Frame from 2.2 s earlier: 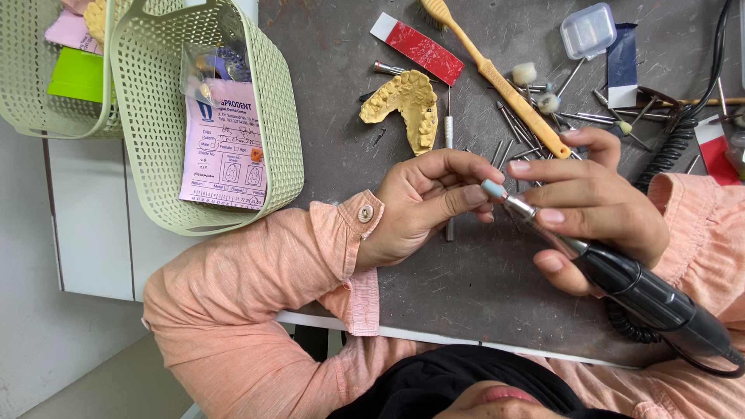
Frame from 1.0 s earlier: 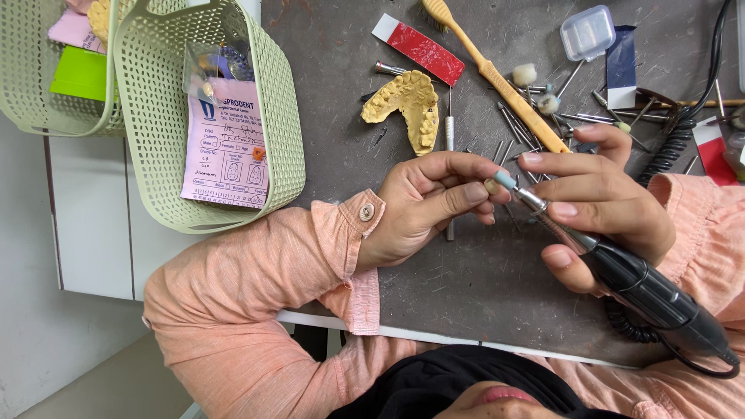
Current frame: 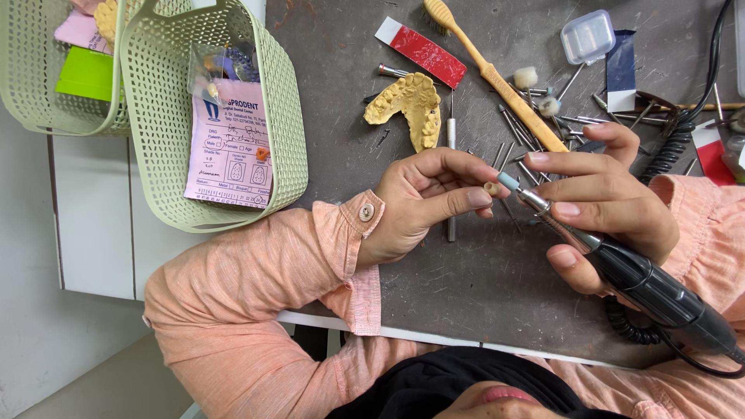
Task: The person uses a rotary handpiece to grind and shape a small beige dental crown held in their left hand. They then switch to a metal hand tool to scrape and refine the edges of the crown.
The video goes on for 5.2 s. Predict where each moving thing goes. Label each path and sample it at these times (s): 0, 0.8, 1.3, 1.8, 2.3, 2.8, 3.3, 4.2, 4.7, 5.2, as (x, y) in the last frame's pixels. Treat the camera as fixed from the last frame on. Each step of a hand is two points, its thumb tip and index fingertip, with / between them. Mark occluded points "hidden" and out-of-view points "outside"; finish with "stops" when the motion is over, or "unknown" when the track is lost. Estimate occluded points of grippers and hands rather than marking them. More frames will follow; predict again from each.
left hand: (478, 197)/(489, 178) (477, 193)/(489, 176) (474, 192)/(479, 178) (473, 191)/(475, 183) (476, 200)/(488, 176) (473, 194)/(472, 187) (474, 193)/(477, 183) stops
right hand: (549, 251)/(566, 211) (548, 244)/(567, 205) (542, 245)/(563, 205) (549, 235)/(569, 197) (544, 248)/(563, 210) (537, 259)/(558, 220) (544, 250)/(564, 207) (541, 259)/(558, 223) (549, 254)/(565, 214) (544, 252)/(563, 210)

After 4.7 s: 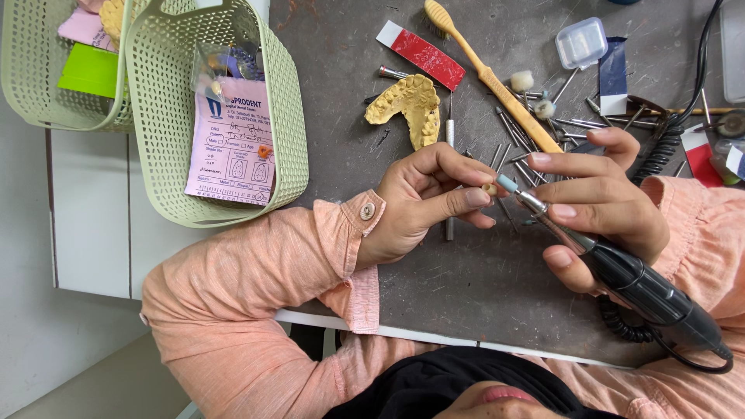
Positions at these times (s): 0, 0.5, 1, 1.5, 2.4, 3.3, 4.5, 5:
black rotary handpiece: (620, 276) (618, 275) (613, 282) (614, 279) (613, 276) (610, 279) (615, 278) (626, 259)
left hand: (477, 196)/(477, 182) (479, 195)/(479, 184) (477, 194)/(481, 184) (477, 198)/(477, 184) (480, 194)/(479, 182) (478, 192)/(477, 179) (475, 189)/(482, 175) (472, 180)/(481, 169)
right hand: (548, 253)/(563, 212) (543, 250)/(561, 209) (537, 260)/(555, 224) (543, 254)/(563, 214) (539, 252)/(558, 212) (536, 255)/(555, 215) (542, 252)/(560, 212) (552, 216)/(579, 178)

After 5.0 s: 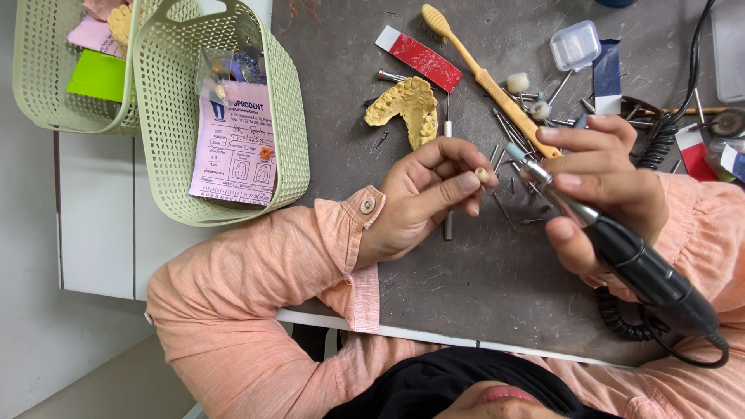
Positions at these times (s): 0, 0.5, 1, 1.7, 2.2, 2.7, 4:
small beige dental crown: (482, 176) (464, 161) (413, 89) (428, 99) (457, 132) hidden (464, 136)
black rotary handpiece: (620, 251) (588, 204) (498, 211) (496, 220) stops
left hand: (470, 178)/(478, 167) (460, 173)/(465, 153) (408, 95)/(412, 80) (421, 112)/(418, 98) (449, 142)/(450, 120) (451, 144)/(461, 124) (449, 147)/(459, 121)
right hand: (548, 211)/(574, 173) (514, 156)/(535, 123) (498, 176)/(462, 157) (536, 147)/(509, 135) (477, 166)/(474, 150) (469, 182)/(470, 159) (487, 162)/(502, 142)

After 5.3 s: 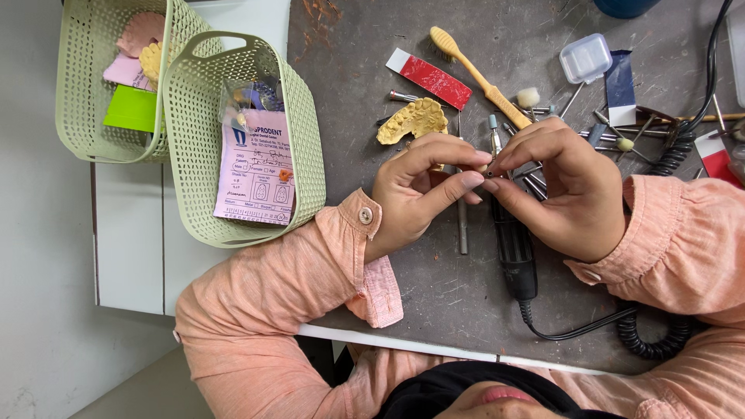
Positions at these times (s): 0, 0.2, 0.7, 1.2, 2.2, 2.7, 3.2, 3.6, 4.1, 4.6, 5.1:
small beige dental crown: (480, 169) (479, 170) (487, 192) (482, 174) (486, 178) (488, 177) (490, 175) (491, 178) (496, 183) (498, 197) (494, 194)
left hand: (472, 182)/(481, 159) (474, 188)/(469, 143) (486, 206)/(473, 178) (469, 185)/(474, 164) (479, 189)/(478, 165) (478, 187)/(477, 164) (477, 182)/(481, 164) (477, 183)/(484, 166) (479, 198)/(488, 175) (481, 212)/(499, 191) (480, 187)/(498, 183)
right hand: (493, 185)/(511, 164) (494, 185)/(514, 165) (497, 189)/(513, 166) (490, 193)/(513, 166) (493, 195)/(518, 160) (496, 192)/(523, 156) (500, 187)/(528, 147) (498, 192)/(533, 154) (499, 200)/(539, 154) (497, 215)/(528, 151) (491, 202)/(521, 171)

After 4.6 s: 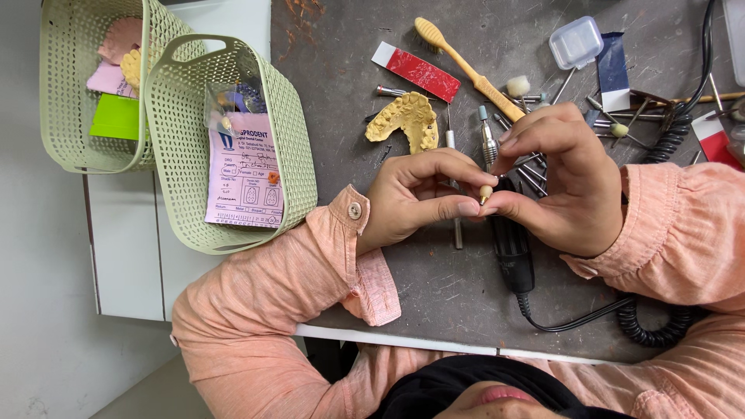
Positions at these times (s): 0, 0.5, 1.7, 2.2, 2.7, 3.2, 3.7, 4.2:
small beige dental crown: (485, 192) (482, 189) (482, 183) (481, 183) (481, 182) (482, 182) (484, 181) (446, 147)
left hand: (469, 209)/(487, 186) (468, 182)/(487, 177) (465, 180)/(491, 178) (464, 180)/(489, 176) (460, 176)/(488, 175) (461, 177)/(489, 173) (465, 180)/(488, 178) (435, 162)/(453, 139)
right hand: (486, 211)/(514, 144) (480, 197)/(507, 165) (484, 188)/(495, 170) (484, 187)/(494, 168) (484, 187)/(494, 168) (485, 187)/(493, 168) (489, 185)/(501, 163) (479, 175)/(475, 154)

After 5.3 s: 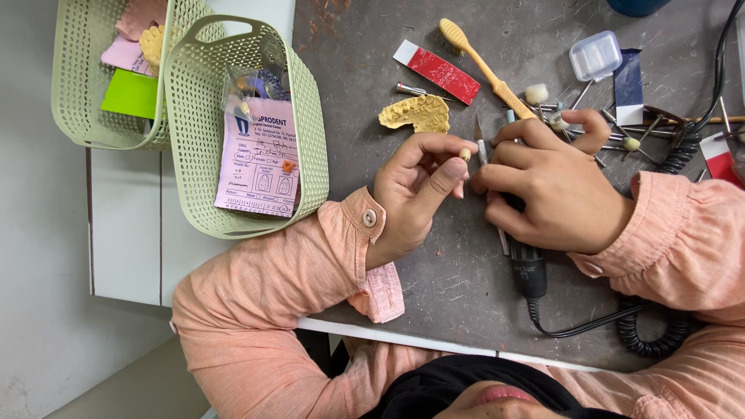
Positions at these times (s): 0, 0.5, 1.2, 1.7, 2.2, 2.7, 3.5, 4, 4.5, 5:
small beige dental crown: (464, 154) (464, 149) (476, 152) (479, 155) (480, 156) (483, 159) stops
metal scalpel: (489, 186) (541, 189) (568, 228) (569, 227) (562, 228) (560, 231) stops
left hand: (458, 166)/(466, 154) (449, 156)/(473, 145) (460, 162)/(486, 147) (459, 162)/(489, 151) (468, 169)/(490, 154) (472, 172)/(490, 160) stops
right hand: (490, 202)/(481, 187) (529, 191)/(524, 199) (556, 249)/(542, 226) (555, 245)/(540, 225) (548, 251)/(541, 230) (541, 253)/(535, 233) (539, 260)/(533, 238) (536, 255)/(531, 237) stops

